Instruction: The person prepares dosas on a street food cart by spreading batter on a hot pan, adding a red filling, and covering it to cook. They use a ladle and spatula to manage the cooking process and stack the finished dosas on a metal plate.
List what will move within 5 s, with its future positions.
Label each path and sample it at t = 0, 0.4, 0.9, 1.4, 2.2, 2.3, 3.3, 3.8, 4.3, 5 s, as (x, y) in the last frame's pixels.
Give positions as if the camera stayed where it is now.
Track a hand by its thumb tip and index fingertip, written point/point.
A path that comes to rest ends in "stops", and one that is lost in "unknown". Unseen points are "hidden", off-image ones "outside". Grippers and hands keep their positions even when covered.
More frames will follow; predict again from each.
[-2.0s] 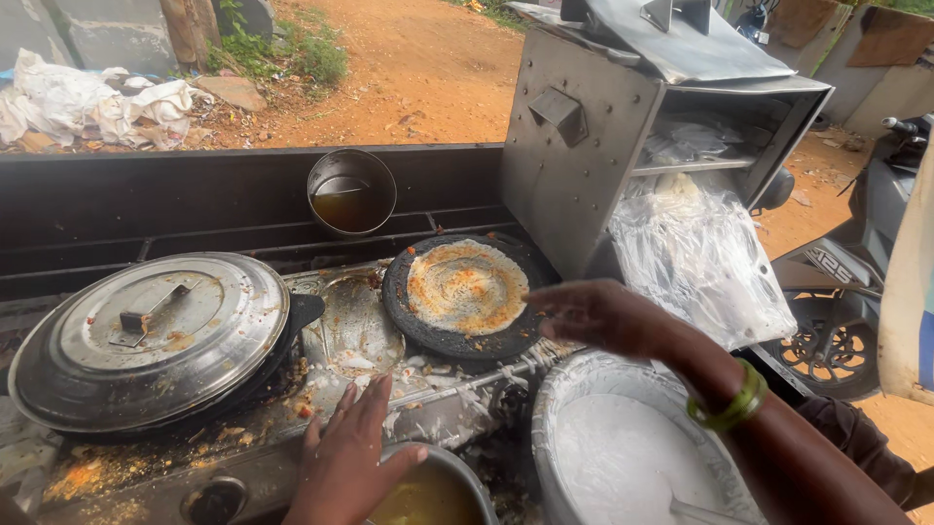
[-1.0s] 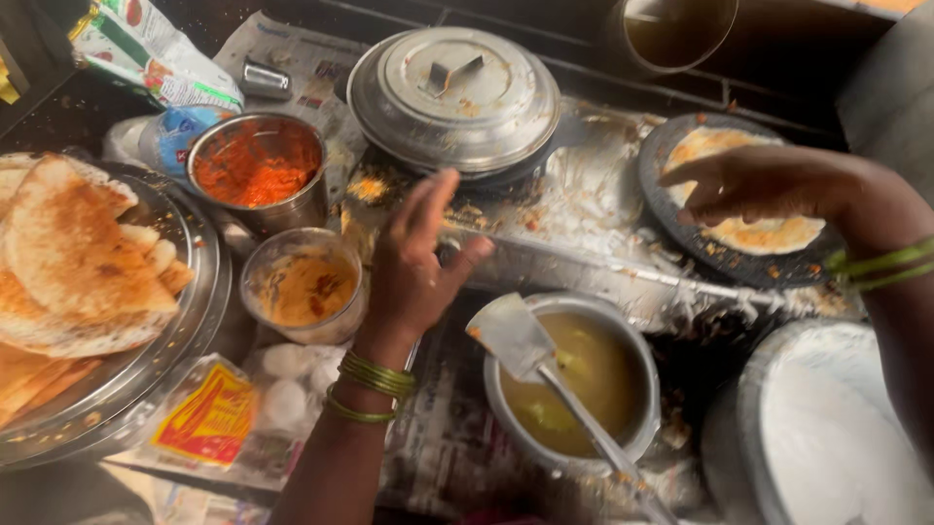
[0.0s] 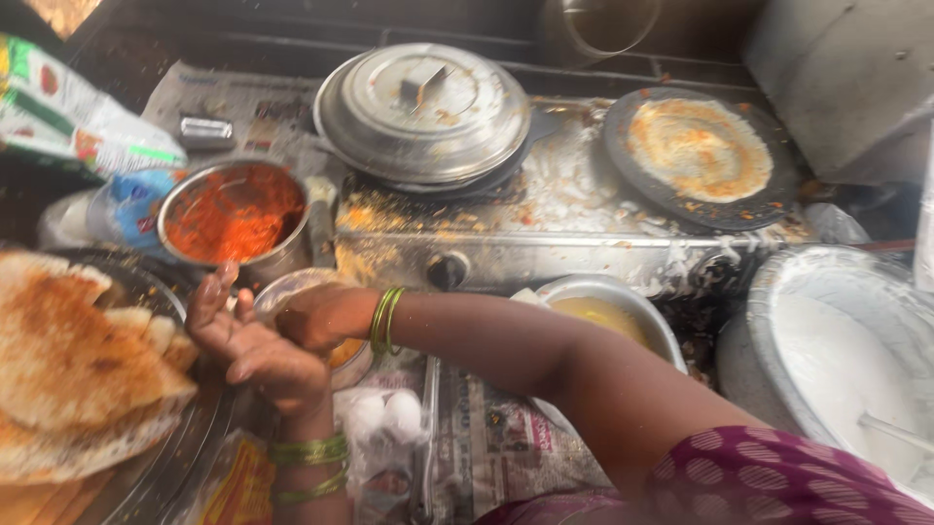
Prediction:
long steel spatula: (528, 299) (528, 299) (528, 299) (528, 299) (528, 299) (528, 299) (730, 355) (788, 10) (670, 14) outside
left hand: (241, 377)/(219, 279) (407, 265)/(377, 241) (482, 87)/(431, 40) (572, 141)/(550, 94) (613, 233)/(600, 188) (602, 270)/(589, 228) (591, 372)/(589, 365) (602, 360)/(591, 353) (606, 348)/(596, 348) (671, 276)/(656, 277)
right hand: (319, 353)/(313, 347) (603, 82)/(606, 87) (743, 53)/(738, 59) (750, 41)/(754, 32) (570, 328)/(561, 324) (566, 328)/(562, 327) (699, 412)/(667, 367) (783, 69)/(763, 62) (684, 27)/(686, 39) outside

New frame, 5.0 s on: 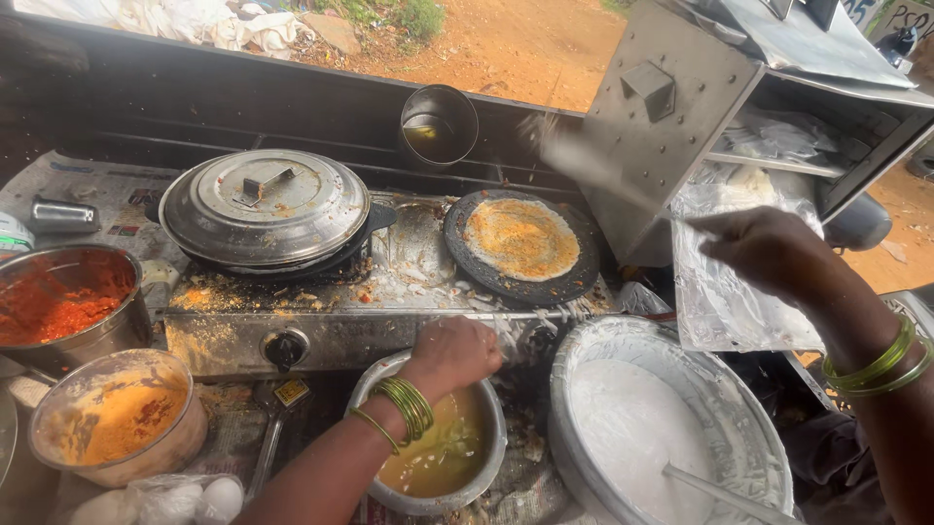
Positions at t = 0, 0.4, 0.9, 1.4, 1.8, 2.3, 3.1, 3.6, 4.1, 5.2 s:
round steel lid with handle: (264, 204) (268, 207) (362, 173) (529, 222) (515, 234) stops
long steel spatula: (635, 194) (650, 264) (723, 231) (730, 256) (477, 272) (303, 235) (386, 202) (338, 161) (280, 207) (289, 183)
left hand: (488, 352)/(480, 354) (299, 193)/(299, 174) (381, 153)/(356, 134) (531, 195)/(530, 186) (276, 237)/(258, 238) (178, 332)/(127, 298) (171, 311)/(43, 299) (166, 306)/(38, 295) (151, 319)/(12, 301) (107, 358)/(44, 332)
right hand: (706, 252)/(696, 226) (730, 313)/(715, 295) (767, 341)/(767, 316) (788, 369)/(789, 339) (536, 359)/(533, 324) (371, 267)/(361, 242) (460, 215)/(441, 198) (421, 176)/(418, 163) (337, 272)/(340, 248) (384, 162)/(378, 174)

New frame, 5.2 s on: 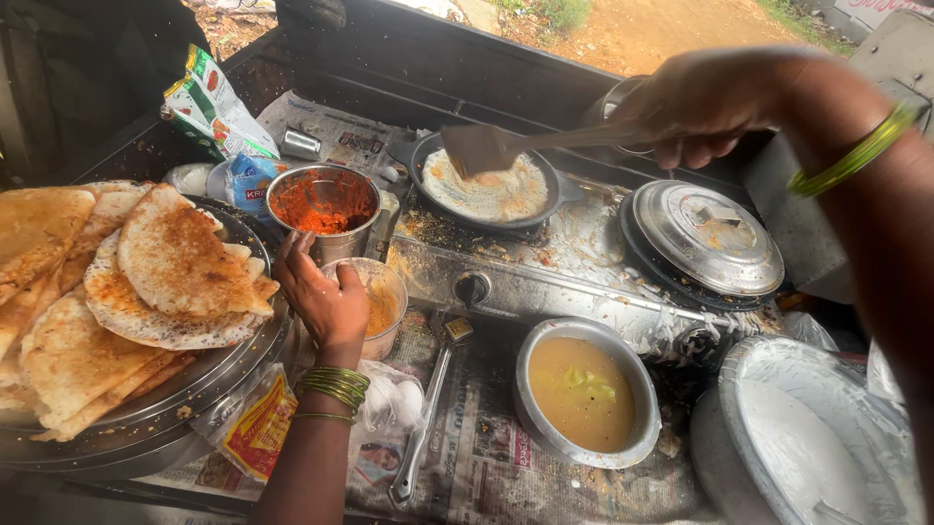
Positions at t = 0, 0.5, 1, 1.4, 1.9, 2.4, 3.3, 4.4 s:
long steel spatula: (547, 141) (545, 208) (358, 216) (383, 234) (510, 181) (507, 180) (532, 205) (525, 204)
left hand: (341, 265)/(310, 231) (305, 262)/(265, 232) (319, 257)/(255, 231) (347, 253)/(271, 224) (360, 252)/(307, 227) (363, 251)/(310, 226) (363, 250)/(317, 233) (388, 226)/(372, 194)
right hand: (625, 137)/(604, 149) (642, 274)/(633, 247) (409, 222)/(395, 206) (455, 289)/(445, 273) (542, 233)/(543, 216) (558, 224)/(557, 203) (586, 252)/(578, 234) (559, 257)/(550, 234)

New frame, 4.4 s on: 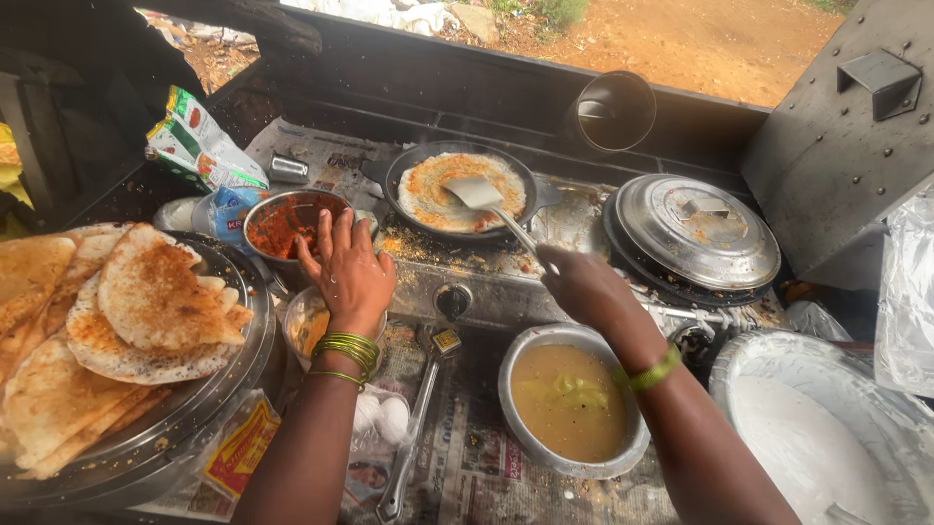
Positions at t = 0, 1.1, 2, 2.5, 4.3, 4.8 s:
round steel lid with handle: (696, 229) (696, 229) (696, 229) (696, 229) (615, 190) (455, 201)
long steel spatula: (508, 222) hidden (558, 384) (558, 384) hidden (862, 400)
left hand: (379, 252)/(362, 223) (302, 255)/(301, 224) (383, 253)/(362, 232) (385, 254)/(366, 241) (615, 176)/(614, 158) (467, 158)/(465, 166)
right hand: (541, 273)/(533, 250) (348, 377)/(342, 363) (454, 111)/(460, 112) (500, 218)/(481, 188) unknown

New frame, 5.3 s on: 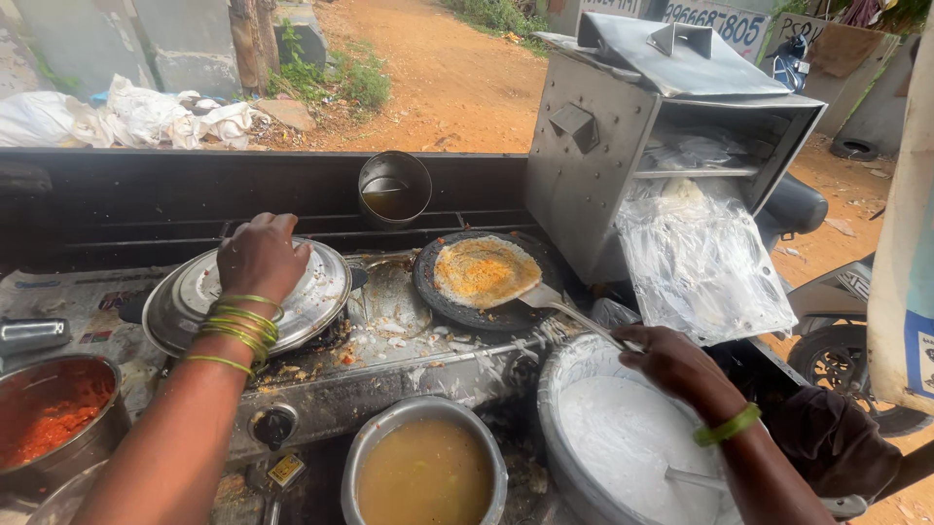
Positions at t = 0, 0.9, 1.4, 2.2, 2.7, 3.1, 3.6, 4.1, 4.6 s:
long steel spatula: (576, 315) (553, 276) (584, 283) (425, 338) (216, 444) (221, 440) outside outside (416, 491)
thin dosa with orange topping: (486, 273) (480, 255) (477, 263) (334, 271) (51, 395) (73, 404) outside outside hidden
left hand: (305, 249)/(289, 229) (423, 310)/(402, 276) (421, 340)/(408, 323) (323, 333)/(277, 325) outside outside outside (198, 464)/(170, 468) outside/(389, 479)
right hand: (613, 354)/(606, 332) (580, 301)/(575, 286) (648, 318)/(641, 306) (485, 372)/(473, 341) (318, 465)/(299, 426) (309, 470)/(290, 430) outside unknown

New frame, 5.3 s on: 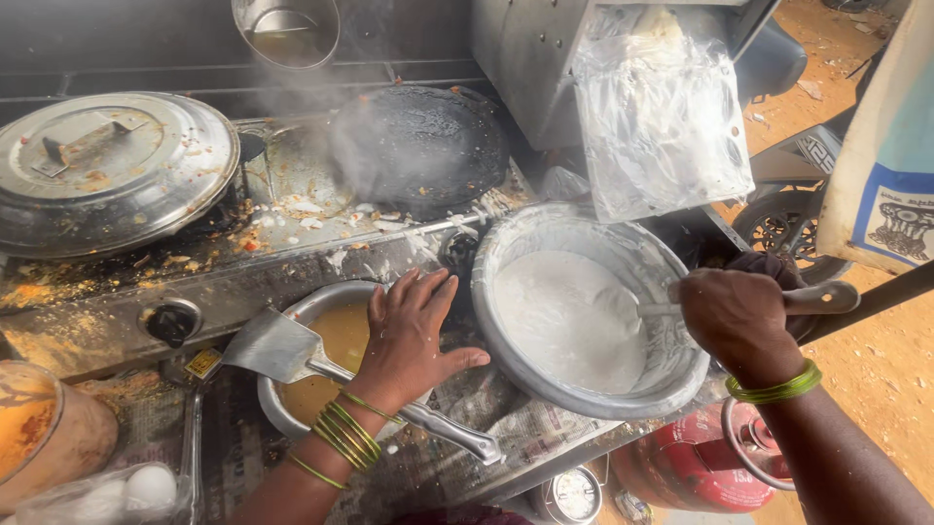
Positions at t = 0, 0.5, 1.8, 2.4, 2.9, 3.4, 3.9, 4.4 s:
long steel spatula: (350, 379) (350, 379) (350, 379) (350, 379) (350, 379) (350, 379) outside outside
steel batter ladle: (700, 306) (609, 325) (452, 136) (410, 145) (499, 140) (582, 340) hidden hidden
left hand: (485, 362)/(448, 280) (481, 351)/(445, 287) (389, 309)/(315, 267) (388, 316)/(321, 280) (374, 310)/(309, 271) outside outside outside
right hand: (674, 297)/(673, 309) (631, 341)/(615, 319) (482, 165)/(484, 156) (447, 164)/(445, 156) (535, 173)/(528, 161) (464, 358)/(456, 325) (109, 250)/(70, 227) outside

